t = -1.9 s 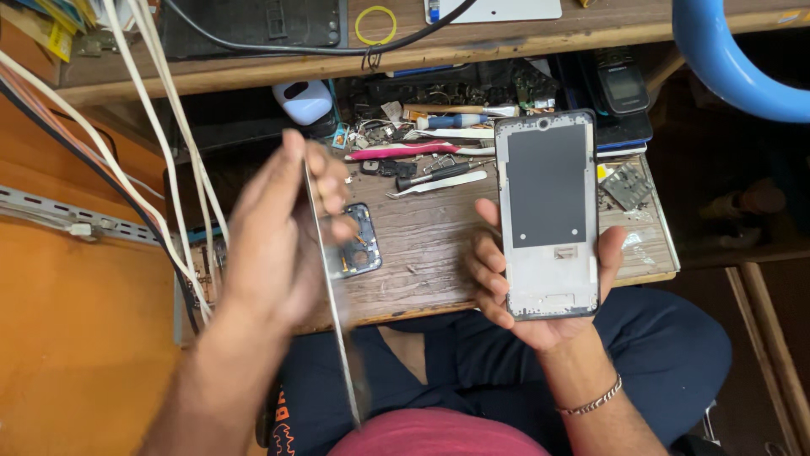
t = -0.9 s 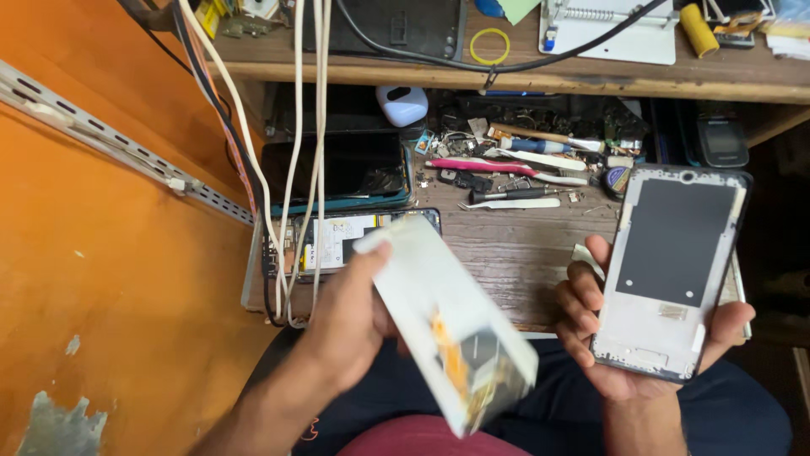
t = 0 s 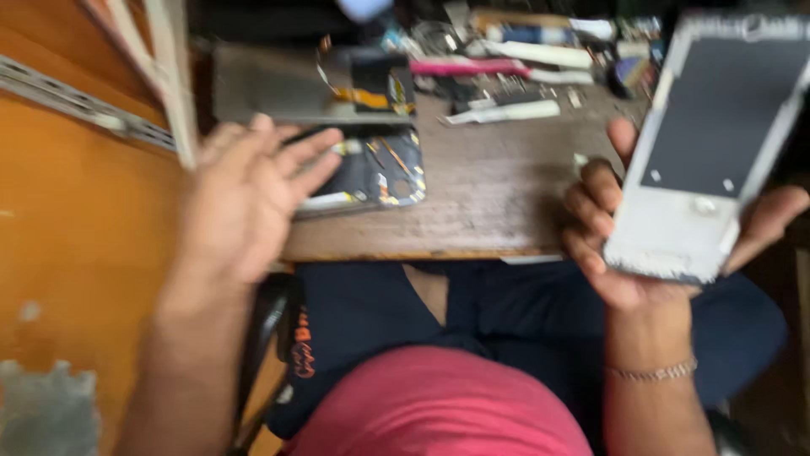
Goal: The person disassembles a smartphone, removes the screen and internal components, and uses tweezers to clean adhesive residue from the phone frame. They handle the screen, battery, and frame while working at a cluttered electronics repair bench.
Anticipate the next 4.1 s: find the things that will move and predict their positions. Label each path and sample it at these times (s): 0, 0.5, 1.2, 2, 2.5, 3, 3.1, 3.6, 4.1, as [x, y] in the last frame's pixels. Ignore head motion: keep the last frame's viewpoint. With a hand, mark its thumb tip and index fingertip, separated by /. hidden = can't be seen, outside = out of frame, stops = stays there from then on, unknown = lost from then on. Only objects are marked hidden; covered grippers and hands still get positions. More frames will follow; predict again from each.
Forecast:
silver phone frame with black pad: [709, 149] [707, 154] [700, 160] stops
tiny thin metal strip: hidden hidden hidden [490, 304] [531, 164] [539, 154] [540, 150] hidden hidden
left hand: [256, 118]/[264, 134] [274, 169]/[269, 134] [449, 243]/[450, 230] [472, 310]/[469, 304] [509, 180]/[521, 160] [523, 169]/[526, 141] [524, 167]/[524, 139] [528, 167]/[524, 127] [519, 167]/[523, 116]
right hand: outside/[618, 149] outside/[623, 150] outside/[620, 154] stops

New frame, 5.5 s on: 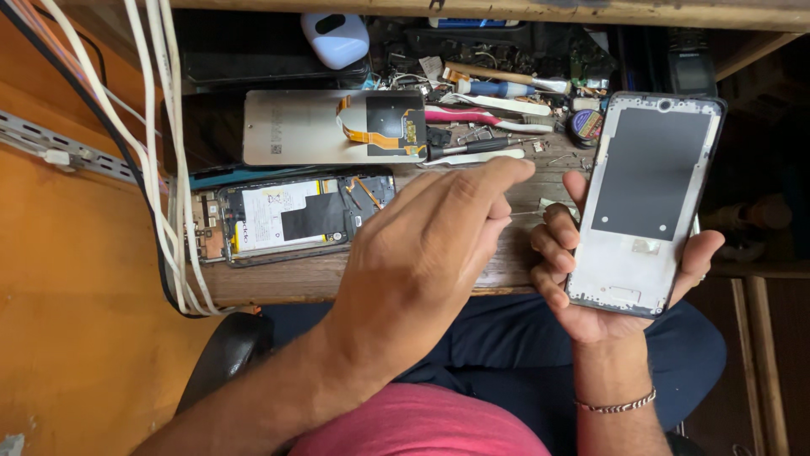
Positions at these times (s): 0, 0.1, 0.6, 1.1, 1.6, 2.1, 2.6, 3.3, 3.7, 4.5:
silver phone frame with black pad: [644, 205] [644, 205] [626, 210] [559, 223] [567, 229] [558, 243] [550, 248] [532, 246] [516, 252] [491, 247]
left hand: [502, 220]/[515, 167] [502, 225]/[523, 167] [491, 214]/[505, 165] [444, 240]/[443, 198] [437, 258]/[448, 217] [435, 263]/[441, 228] [424, 263]/[441, 232] [426, 266]/[437, 244] [443, 255]/[438, 240] [447, 263]/[442, 242]
right hand: [731, 237]/[570, 188] [733, 237]/[570, 187] [703, 246]/[571, 205] [582, 270]/[539, 239] [581, 281]/[538, 245] [575, 285]/[532, 248] [571, 288]/[525, 251] [556, 279]/[510, 254] [521, 285]/[523, 285] [524, 269]/[539, 219]

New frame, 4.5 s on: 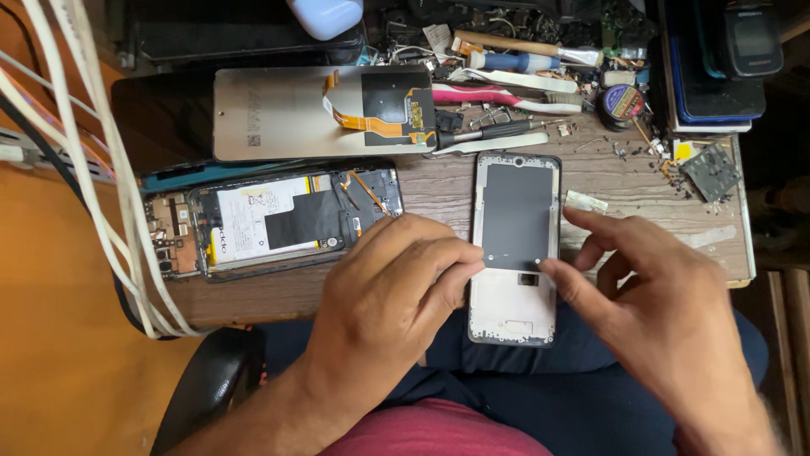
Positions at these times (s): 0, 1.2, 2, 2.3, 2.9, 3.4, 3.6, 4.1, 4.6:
tiny thin metal strip: hidden [511, 268] [511, 272] [511, 271] [513, 270] [517, 275] [521, 274] [517, 270] [534, 257]
left hand: [471, 275]/[466, 251] [494, 289]/[483, 256] [490, 288]/[489, 267] [489, 284]/[488, 266] [486, 288]/[487, 266] [493, 293]/[490, 274] [498, 292]/[491, 276] [491, 289]/[482, 277] [384, 204]/[378, 169]
right hand: [555, 274]/[572, 214] [547, 278]/[546, 255] [542, 282]/[535, 261] [542, 281]/[535, 257] [538, 282]/[534, 256] [533, 287]/[534, 261] [538, 283]/[538, 261] [531, 287]/[537, 247] [553, 274]/[556, 254]

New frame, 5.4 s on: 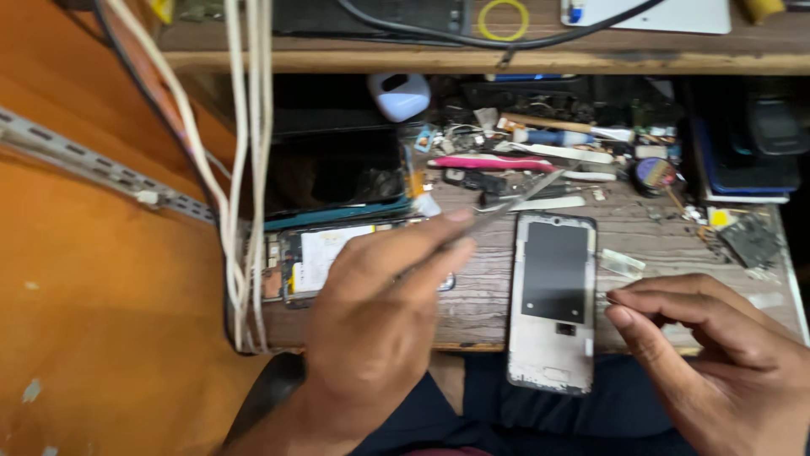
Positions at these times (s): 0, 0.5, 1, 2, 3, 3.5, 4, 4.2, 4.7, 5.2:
phone screen with orange flex cable: [475, 225] [520, 279] [533, 279] [528, 266] [519, 267] [496, 242] [446, 167] [426, 193] [370, 188] [341, 201]
tiny thin metal strip: hidden hidden hidden [640, 295] [625, 308] hidden hidden hidden [694, 290] hidden
left hand: [447, 271]/[454, 231] [484, 302]/[495, 264] [487, 307]/[508, 263] [474, 292]/[473, 204] [466, 291]/[459, 204] [449, 273]/[434, 191] [373, 230]/[386, 181] [391, 242]/[404, 198] [355, 227]/[376, 193] [346, 256]/[363, 215]
right hand: [622, 313]/[624, 298] [616, 316]/[597, 298] [625, 310]/[609, 297] [649, 315]/[630, 300] [645, 325]/[621, 307] [603, 364]/[587, 343] [670, 327]/[655, 316] [706, 283]/[711, 266] [707, 308]/[715, 289] [642, 390]/[625, 395]

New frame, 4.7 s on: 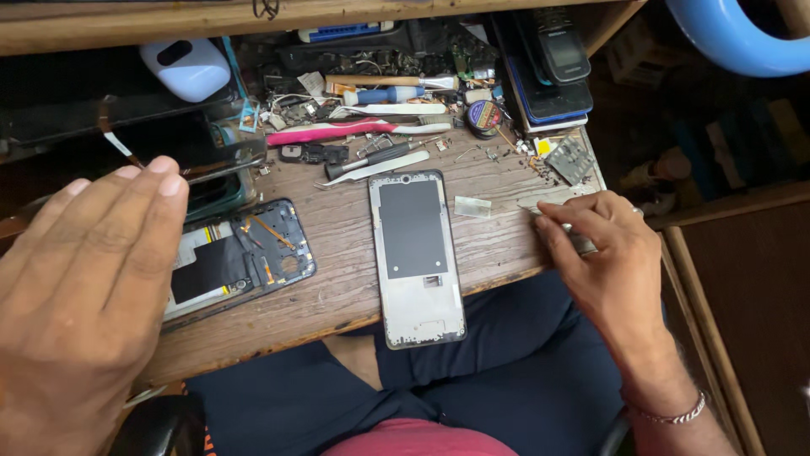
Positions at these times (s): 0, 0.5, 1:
phone screen with orange flex cable: [158, 175] [131, 198] [118, 196]
left hand: [158, 225]/[171, 180] [166, 262]/[174, 210] [175, 288]/[191, 247]
right hand: [544, 223]/[546, 205] [512, 309]/[503, 318] [467, 325]/[452, 328]

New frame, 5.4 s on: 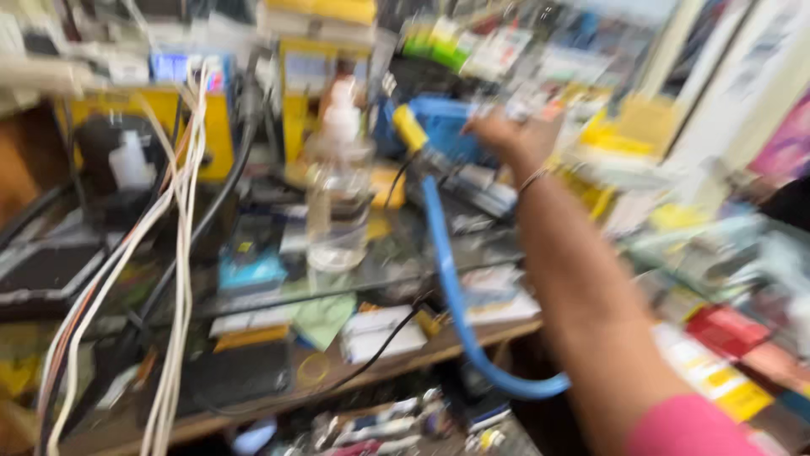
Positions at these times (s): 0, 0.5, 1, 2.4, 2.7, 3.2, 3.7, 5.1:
slim metal tweezers: hidden [476, 114] hidden outside outside outside outside outside

